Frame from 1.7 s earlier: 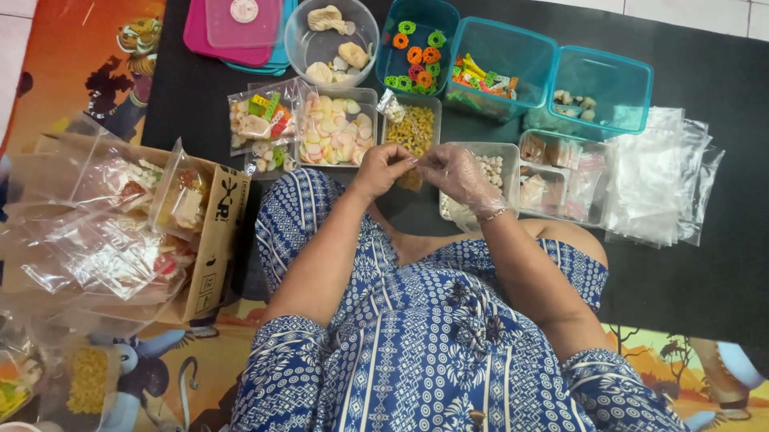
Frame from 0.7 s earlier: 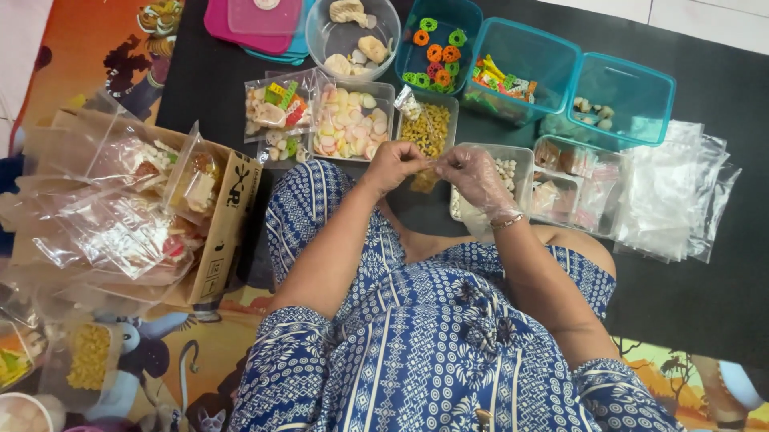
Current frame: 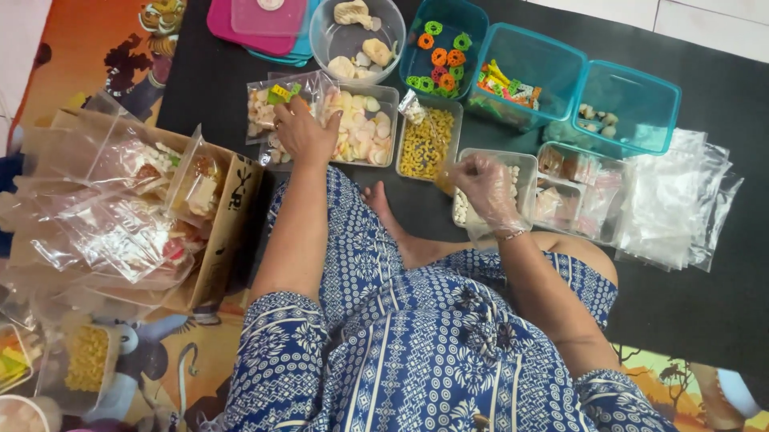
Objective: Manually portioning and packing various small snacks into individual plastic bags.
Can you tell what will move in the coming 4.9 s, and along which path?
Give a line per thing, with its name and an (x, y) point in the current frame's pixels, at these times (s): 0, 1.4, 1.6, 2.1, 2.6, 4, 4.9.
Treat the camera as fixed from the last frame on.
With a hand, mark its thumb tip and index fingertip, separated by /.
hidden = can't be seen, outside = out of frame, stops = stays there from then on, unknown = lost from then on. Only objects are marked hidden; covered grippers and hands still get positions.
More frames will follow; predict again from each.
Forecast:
clear bag of mixed snacks: (286, 102) (273, 98) (278, 96) (278, 97) (281, 77) (414, 142) (420, 148)
small packet of yellow macaroni: (447, 180) (452, 181) (454, 182) (456, 178) (458, 174) (463, 131) (426, 169)
left hand: (337, 115)/(297, 100) (297, 142)/(294, 64) (302, 144)/(294, 57) (303, 138)/(291, 63) (295, 98)/(261, 33) (413, 177)/(390, 106) (428, 182)/(408, 116)
right hand: (453, 176)/(458, 172) (456, 181)/(464, 180) (465, 181)/(467, 185) (463, 174)/(471, 183) (468, 173)/(473, 177) (476, 124)/(486, 122) (432, 150)/(416, 130)

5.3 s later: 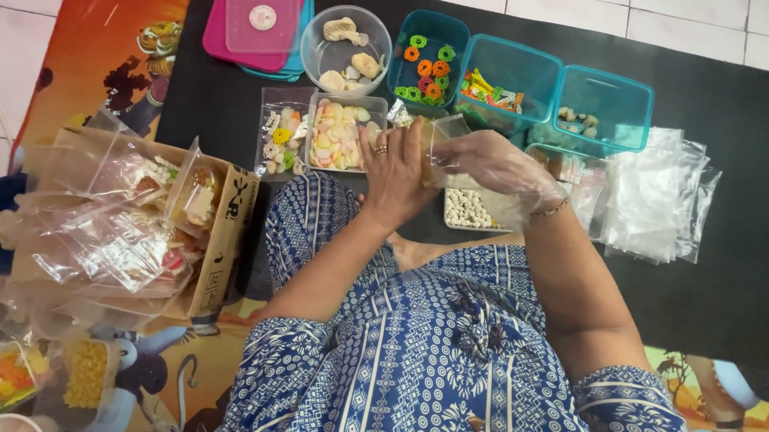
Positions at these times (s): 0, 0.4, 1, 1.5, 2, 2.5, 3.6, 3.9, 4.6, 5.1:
small packet of yellow macaroni: (431, 172) (439, 170) (451, 167) (451, 146) (439, 147) (431, 142) (431, 156) (430, 156) (430, 157) (423, 149)
left hand: (432, 180)/(419, 115) (442, 184)/(435, 112) (403, 161)/(398, 149) (394, 172)/(395, 153) (400, 174)/(399, 149) (398, 169)/(397, 145) (404, 175)/(405, 156) (403, 178)/(403, 161) (408, 175)/(406, 157) (404, 176)/(406, 154)
right hand: (448, 168)/(429, 156) (443, 179)/(428, 162) (472, 160)/(460, 151) (475, 161)/(467, 139) (463, 174)/(456, 141) (465, 174)/(460, 162) (459, 191)/(457, 182) (460, 189)/(451, 164) (453, 190)/(445, 164) (444, 175)/(435, 145)

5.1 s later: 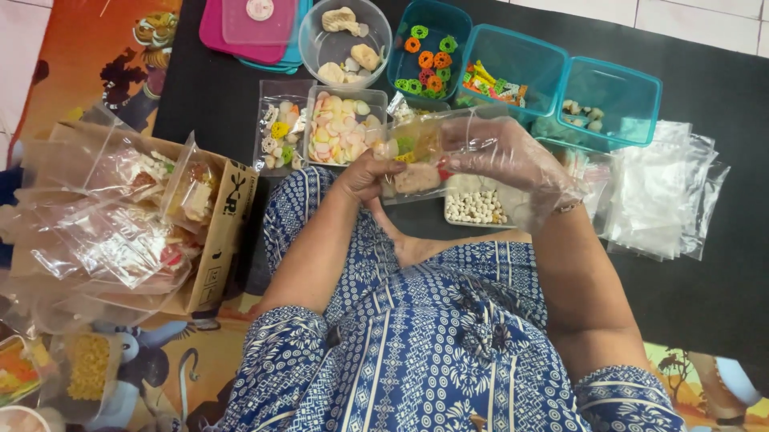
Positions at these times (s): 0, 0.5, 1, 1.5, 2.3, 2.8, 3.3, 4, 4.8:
clear bag of mixed snacks: (430, 152) (364, 96) (353, 80) (371, 84) (398, 106) (404, 115) (407, 120) (402, 132) (403, 124)
small packet of yellow macaroni: (423, 142) (347, 89) (332, 77) (353, 81) (381, 100) (388, 108) (391, 113) (393, 126) (383, 120)
small packet of white balls: (399, 106) (399, 106) (406, 107) (427, 107) (482, 74) (450, 81) (444, 107) (415, 139) (419, 137)
left hand: (404, 168)/(406, 146) (339, 129)/(345, 121) (332, 120)/(328, 108) (347, 126)/(339, 110) (364, 135)/(364, 124) (369, 141)/(370, 123) (374, 145)/(370, 120) (375, 148)/(374, 124) (366, 143)/(370, 124)
right hand: (445, 168)/(436, 138) (501, 79)/(498, 79) (419, 115)/(427, 117) (423, 112)/(427, 111) (503, 70)/(516, 54) (462, 80)/(465, 68) (465, 103)/(457, 90) (447, 123)/(426, 110) (511, 95)/(496, 76)

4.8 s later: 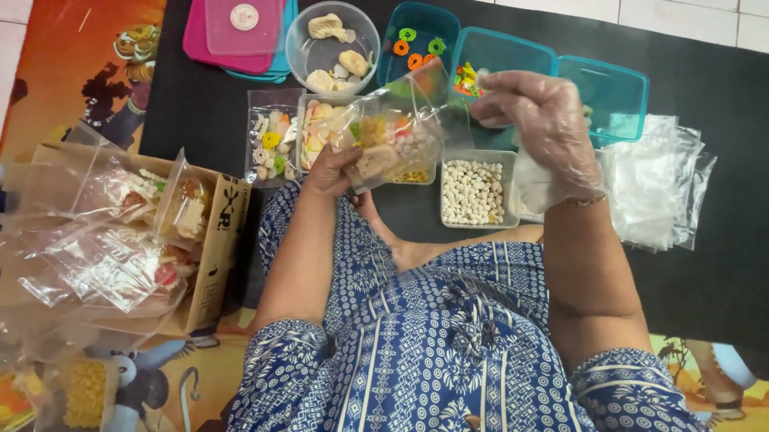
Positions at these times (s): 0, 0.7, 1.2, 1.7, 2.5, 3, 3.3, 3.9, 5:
clear bag of mixed snacks: (394, 132) (381, 115) (396, 141) (397, 149) (394, 146) (395, 148) (400, 151) (396, 156) (393, 149)
small packet of yellow macaroni: (374, 130) (353, 121) (369, 148) (372, 150) (371, 148) (375, 148) (379, 151) (389, 147) (380, 145)
small packet of white balls: (411, 144) (398, 122) (413, 155) (419, 160) (415, 158) (417, 160) (422, 164) (420, 172) (417, 163)
small sachet of red-brown seasoning: hidden hidden hidden hidden (559, 153) (561, 154) (541, 131) (437, 141) (422, 120)
left hand: (358, 154)/(361, 134) (341, 149)/(341, 129) (357, 175)/(357, 152) (361, 175)/(357, 152) (363, 173)/(358, 149) (361, 174)/(358, 152) (365, 175)/(367, 153) (365, 179)/(364, 157) (364, 173)/(362, 151)
right hand: (499, 100)/(483, 82) (614, 176)/(613, 168) (565, 175)/(563, 169) (552, 161)/(568, 164) (579, 152)/(581, 149) (596, 151)/(596, 154) (562, 131)/(580, 139) (448, 141)/(433, 131) (438, 118)/(421, 112)

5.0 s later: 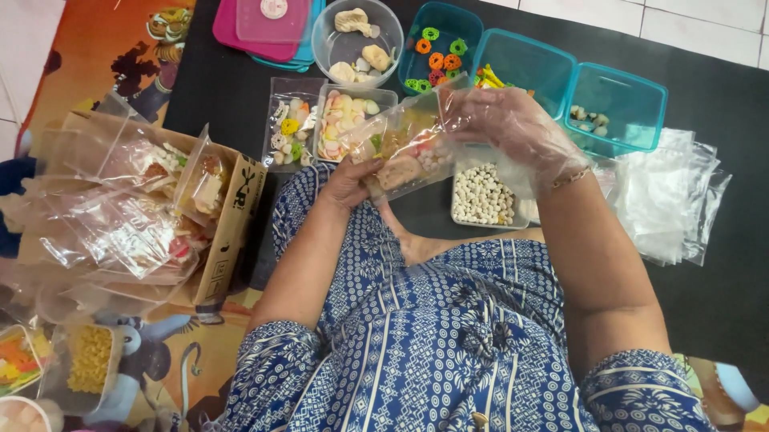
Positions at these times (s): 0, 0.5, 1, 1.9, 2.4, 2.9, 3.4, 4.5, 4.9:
clear bag of mixed snacks: (411, 144) (416, 147) (419, 148) (418, 146) (426, 153) (427, 154) (417, 146) (403, 131) (407, 135)
small packet of yellow macaroni: (399, 139) (400, 142) (405, 143) (401, 141) (413, 145) (411, 146) (401, 142) (371, 138) (373, 143)
small packet of white balls: (434, 160) (435, 166) (437, 166) (435, 162) (442, 168) (439, 172) (434, 165) (416, 149) (419, 152)
small sachet of red-brown seasoning: (449, 114) (439, 125) (443, 131) (455, 129) (468, 136) (446, 141) (435, 130) (402, 120) (405, 122)
left hand: (381, 166)/(380, 143) (383, 168)/(382, 146) (383, 171)/(383, 150) (379, 167)/(379, 160) (387, 174)/(388, 148) (387, 174)/(390, 151) (383, 169)/(389, 147) (352, 157)/(360, 144) (355, 159)/(361, 144)
right hand: (466, 112)/(448, 106) (449, 130)/(443, 116) (464, 137)/(455, 123) (471, 122)/(459, 109) (468, 149)/(462, 136) (447, 145)/(438, 132) (470, 126)/(462, 108) (561, 186)/(568, 182) (549, 192)/(558, 195)

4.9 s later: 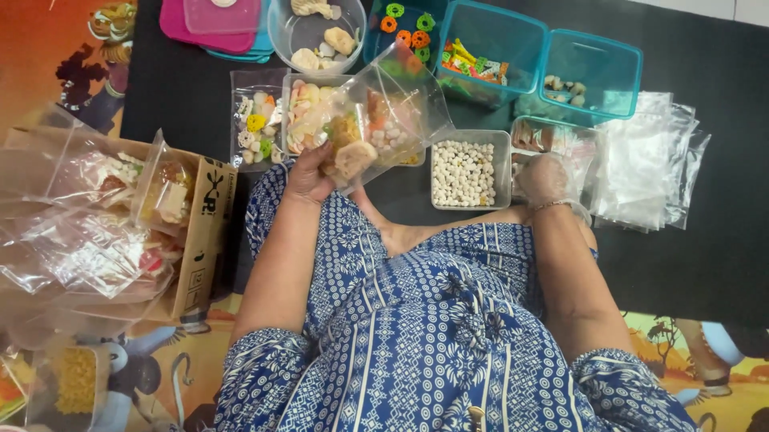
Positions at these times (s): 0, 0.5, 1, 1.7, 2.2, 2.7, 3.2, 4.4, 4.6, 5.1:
clear bag of mixed snacks: (379, 120) (390, 125) (402, 142) (404, 146) (403, 156) (401, 143) (404, 150) (399, 146) (396, 141) (397, 133)
small packet of yellow macaroni: (344, 131) (364, 129) (382, 138) (384, 138) (386, 145) (382, 135) (386, 144) (381, 137) (377, 135) (381, 125)
small packet of white balls: (392, 137) (405, 141) (416, 160) (418, 166) (418, 174) (418, 163) (420, 171) (418, 166) (415, 161) (420, 153)
small sachet of red-brown seasoning: (375, 107) (391, 111) hidden hidden hidden hidden hidden hidden hidden hidden
small sachet of pale seasoning: (526, 180) (536, 157) (494, 115) (497, 105) (466, 146) (485, 113) (444, 150) (428, 139) (411, 139) (417, 132)
left hand: (327, 150)/(332, 133) (346, 152)/(349, 132) (356, 161)/(362, 133) (359, 160)/(362, 134) (363, 163)/(366, 141) (358, 158)/(360, 135) (364, 162)/(366, 142) (365, 159)/(366, 141) (359, 157)/(360, 136) (356, 154)/(355, 137)
right hand: (527, 167)/(536, 168) (552, 151)/(557, 147) (529, 116)/(532, 96) (528, 108)/(528, 97) (486, 134)/(475, 130) (519, 118)/(514, 116) (473, 146)/(458, 142) (436, 141)/(426, 117) (430, 122)/(415, 109) (438, 144)/(438, 127)

